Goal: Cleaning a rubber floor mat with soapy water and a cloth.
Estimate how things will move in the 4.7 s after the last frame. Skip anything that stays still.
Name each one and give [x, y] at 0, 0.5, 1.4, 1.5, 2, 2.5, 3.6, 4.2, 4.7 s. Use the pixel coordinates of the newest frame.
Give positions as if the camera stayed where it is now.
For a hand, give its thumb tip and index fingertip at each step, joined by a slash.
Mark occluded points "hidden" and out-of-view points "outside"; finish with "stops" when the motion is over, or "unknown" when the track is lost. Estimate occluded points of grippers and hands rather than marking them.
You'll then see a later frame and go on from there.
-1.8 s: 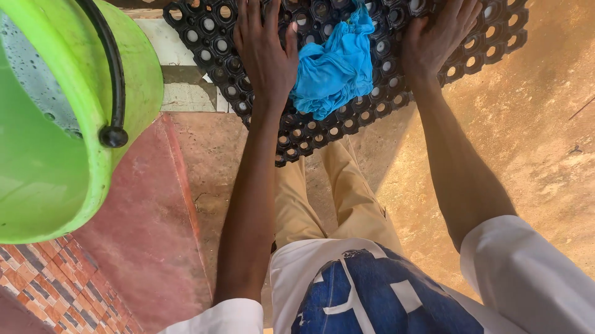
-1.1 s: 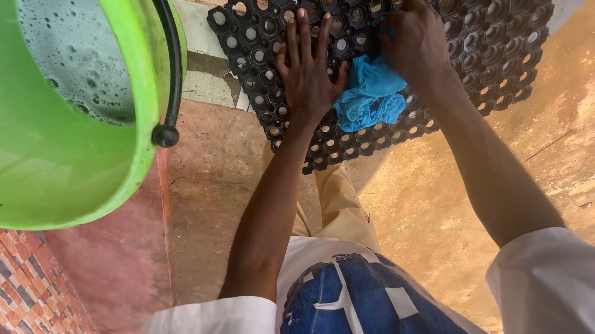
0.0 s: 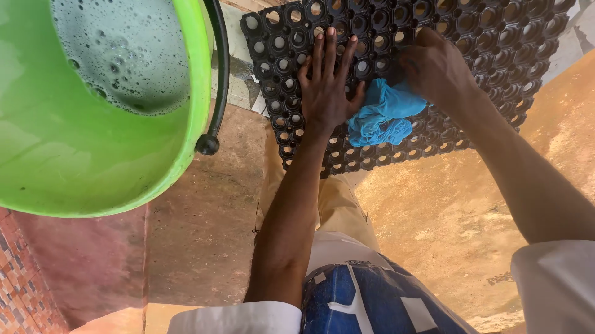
blue cloth: [383, 113] [384, 107] [382, 112] [384, 110] [382, 111] [383, 107] [382, 105] [375, 104] [379, 99]
right hand: [409, 57]/[405, 58] [406, 53]/[403, 50] [400, 57]/[397, 54] [402, 57]/[402, 51] [399, 60]/[402, 52] [405, 56]/[395, 53] [402, 60]/[402, 61] [394, 42]/[397, 38] [368, 98]/[388, 57]

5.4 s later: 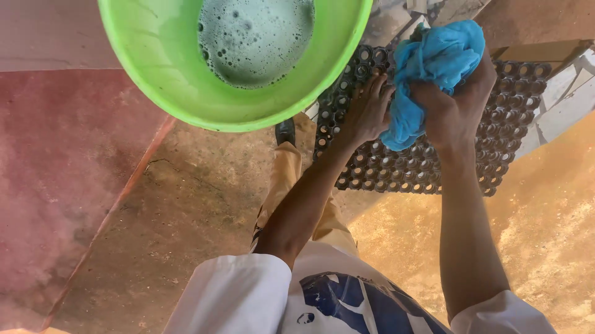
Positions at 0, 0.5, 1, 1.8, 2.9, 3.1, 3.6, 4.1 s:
blue cloth: [432, 70] [217, 31] [238, 76] [404, 152] [369, 132] [371, 118] [369, 130] [428, 152]
left hand: [383, 115]/[390, 84] [110, 92]/[114, 79] [134, 118]/[143, 111] [344, 95]/[342, 71] [341, 90]/[340, 79] [337, 134]/[330, 126] [336, 126]/[339, 128] [335, 135]/[346, 136]
right hand: [423, 80]/[433, 55] [220, 68]/[192, 14] [243, 110]/[219, 53] [399, 151]/[410, 139] [365, 140]/[371, 122] [369, 131]/[384, 119] [363, 144]/[376, 117] [413, 169]/[431, 151]

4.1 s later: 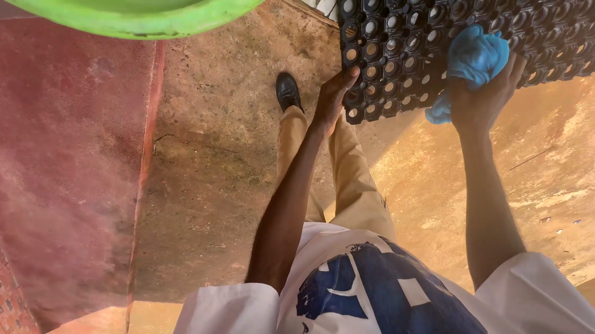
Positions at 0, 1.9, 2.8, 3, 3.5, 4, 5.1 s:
black perforated rubber mat: [460, 23] [464, 60] [466, 30] [461, 35] [452, 43] [457, 42] [458, 36]
blue cloth: [474, 60] [472, 61] [356, 88] [353, 10] [390, 88] [377, 98] [514, 100]
left hand: [355, 69]/[366, 67] [364, 71]/[353, 73] [326, 66]/[353, 54] [330, 59]/[355, 47] [365, 68]/[358, 43] [343, 83]/[360, 94] [374, 87]/[363, 82]
right hand: [456, 87]/[478, 57] [463, 77]/[489, 48] [342, 95]/[360, 72] [352, 5]/outside [384, 93]/[394, 77] [356, 112]/[382, 80] [496, 106]/[529, 94]

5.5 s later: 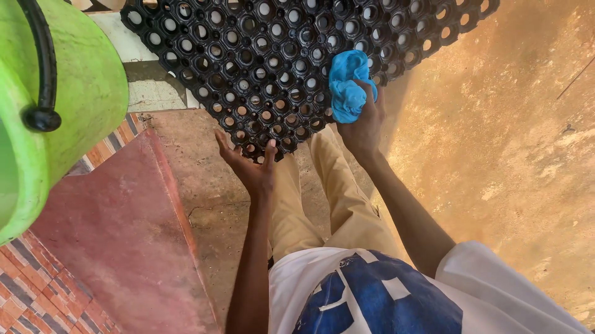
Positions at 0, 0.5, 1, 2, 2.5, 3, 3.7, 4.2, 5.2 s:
black perforated rubber mat: [307, 42] [293, 51] [301, 175] [316, 186] [364, 198] [295, 239] [263, 250] [250, 230] [187, 292]
blue cloth: [350, 85] [381, 109] [572, 153] [487, 310] [409, 294] [349, 306] [527, 160] outside [246, 307]
left hand: [273, 140]/[216, 132] [299, 137]/[302, 108] [216, 237]/[196, 213] [241, 249]/[239, 213] [235, 255]/[232, 222] [203, 269]/[186, 252] [159, 286]/[137, 259] [159, 267]/[151, 258] [128, 316]/[111, 291]
right hand: [341, 106]/[356, 83] [368, 121]/[388, 103] [513, 166]/outside [437, 305]/[538, 308] [357, 300]/[452, 287] [319, 325]/[335, 288] [490, 172]/[587, 152] outside [253, 313]/[240, 302]

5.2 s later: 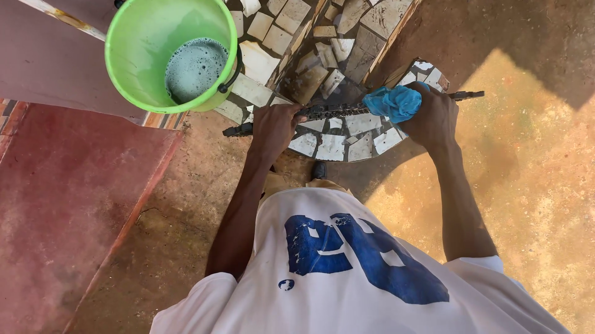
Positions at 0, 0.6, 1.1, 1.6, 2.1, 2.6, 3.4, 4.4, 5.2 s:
black perforated rubber mat: [353, 111] [352, 116] [356, 116] [348, 111] [369, 133] [392, 122] [359, 132] [373, 132] [357, 153]
blue cloth: [394, 102] [401, 86] [346, 109] [327, 120] [344, 127] [360, 121] [388, 136] [364, 104] [333, 135]
left hand: [306, 117]/[303, 108] [308, 122]/[303, 113] [310, 124]/[309, 115] [302, 124]/[303, 120] [302, 137]/[293, 119] [312, 127]/[300, 123] [297, 123]/[292, 117] [290, 125]/[265, 117] [294, 126]/[267, 113]
right hand: [390, 109]/[401, 94] [397, 104]/[411, 78] [343, 119]/[341, 91] [334, 142]/[314, 95] [355, 137]/[342, 111] [371, 128]/[356, 105] [395, 140]/[393, 119] [360, 109]/[366, 82] [330, 153]/[331, 121]

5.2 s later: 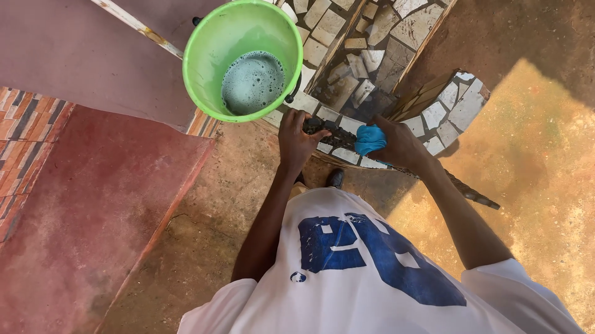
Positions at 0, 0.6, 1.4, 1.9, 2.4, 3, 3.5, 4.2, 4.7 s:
black perforated rubber mat: [395, 158] [389, 157] [381, 161] [389, 162] [411, 138] [425, 130] [422, 129] [417, 130] [411, 149]
blue cloth: [370, 140] [352, 130] [380, 137] [297, 110] [369, 112] [367, 122] [373, 108] [389, 125] [389, 117]
left hand: [332, 131]/[308, 119] [328, 129]/[303, 118] [327, 125]/[302, 111] [317, 119]/[296, 102] [340, 122]/[317, 114] [336, 128]/[315, 124] stops
right hand: [367, 158]/[368, 127] [356, 143]/[348, 123] [381, 149]/[378, 126] [293, 122]/[284, 91] [373, 128]/[368, 109] [367, 132]/[366, 120] [364, 119]/[379, 84] [393, 139]/[396, 113] [388, 118]/[382, 105]

